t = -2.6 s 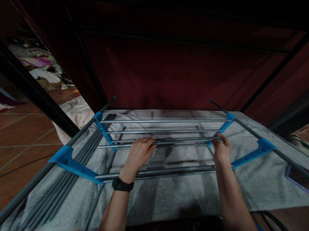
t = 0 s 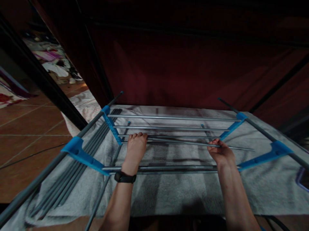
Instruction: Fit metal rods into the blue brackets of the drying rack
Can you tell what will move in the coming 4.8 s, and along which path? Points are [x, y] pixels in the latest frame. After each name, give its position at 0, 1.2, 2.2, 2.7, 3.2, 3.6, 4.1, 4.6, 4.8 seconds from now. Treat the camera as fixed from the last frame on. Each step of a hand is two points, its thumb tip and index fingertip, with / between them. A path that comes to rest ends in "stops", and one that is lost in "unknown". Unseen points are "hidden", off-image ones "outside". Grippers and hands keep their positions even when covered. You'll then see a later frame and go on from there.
gray metal rod: [189, 142] [187, 143] [176, 143] [168, 143] [162, 142] [162, 142] [159, 144] stops
left hand: [146, 139]/[146, 139] [146, 142]/[150, 141] [156, 145]/[161, 144] [158, 145]/[164, 143] [160, 144]/[161, 141] [157, 145]/[160, 143] stops
right hand: [217, 144]/[219, 141] [213, 143]/[215, 141] [198, 143]/[199, 140] [197, 143]/[197, 140] [213, 144]/[214, 140] [222, 146]/[223, 140] [218, 143]/[220, 140] stops

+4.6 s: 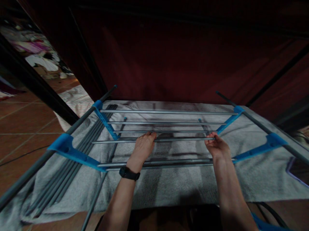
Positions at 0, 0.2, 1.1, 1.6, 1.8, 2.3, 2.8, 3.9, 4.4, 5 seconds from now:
gray metal rod: [156, 140] [156, 140] [156, 139] [165, 138] [171, 137] [173, 137] [175, 137] [170, 136] [158, 133] [139, 123]
left hand: [150, 141]/[155, 139] [152, 142]/[155, 139] [154, 142]/[156, 140] [147, 139]/[148, 137] [138, 136]/[140, 134] [125, 133]/[124, 130] [125, 131]/[124, 126] [106, 126]/[110, 127] [122, 120]/[122, 120] [155, 123]/[147, 114]
right hand: [214, 137]/[216, 134] [214, 137]/[216, 134] [203, 137]/[204, 134] [220, 140]/[217, 137] [227, 142]/[221, 138] [231, 145]/[224, 138] [233, 146]/[229, 140] [230, 144]/[225, 139] [218, 141]/[214, 135] [191, 135]/[189, 134]

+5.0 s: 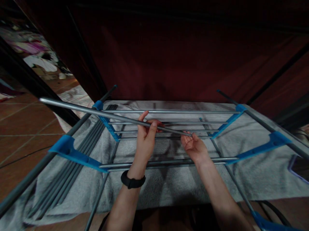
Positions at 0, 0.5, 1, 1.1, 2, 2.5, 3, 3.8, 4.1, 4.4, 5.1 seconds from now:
gray metal rod: [140, 123] [139, 118] [160, 118] [163, 120] [148, 136] [164, 136] [172, 138] [179, 139] [177, 139] [179, 139] [176, 140]
left hand: [157, 123]/[149, 114] [154, 123]/[146, 108] [157, 127]/[157, 111] [159, 128]/[160, 114] [157, 137]/[161, 132] [155, 139]/[157, 137] [161, 142]/[164, 141] [163, 144]/[170, 141] [163, 143]/[170, 138] [164, 145]/[170, 140] [167, 144]/[172, 140]
right hand: [192, 135]/[190, 133] [177, 138]/[173, 138] [188, 132]/[185, 131] [188, 132]/[185, 131] [189, 132]/[190, 131] [196, 134]/[199, 132] [188, 135]/[191, 134] [195, 138]/[197, 133] [197, 137]/[198, 133] [196, 137]/[198, 133] [198, 139]/[199, 133]

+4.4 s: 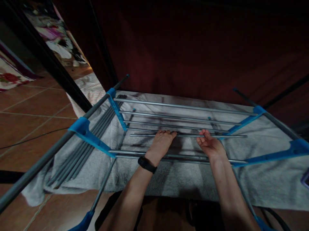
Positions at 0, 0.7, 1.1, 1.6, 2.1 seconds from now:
gray metal rod: [186, 135] [183, 135] [178, 135] [171, 133] [173, 133]
left hand: [171, 138]/[177, 135] [174, 138]/[179, 135] [168, 138]/[172, 134] [154, 134]/[157, 131] [153, 131]/[153, 129]
right hand: [204, 135]/[207, 131] [206, 137]/[207, 131] [201, 136]/[204, 132] [204, 134]/[208, 131] [220, 132]/[222, 136]

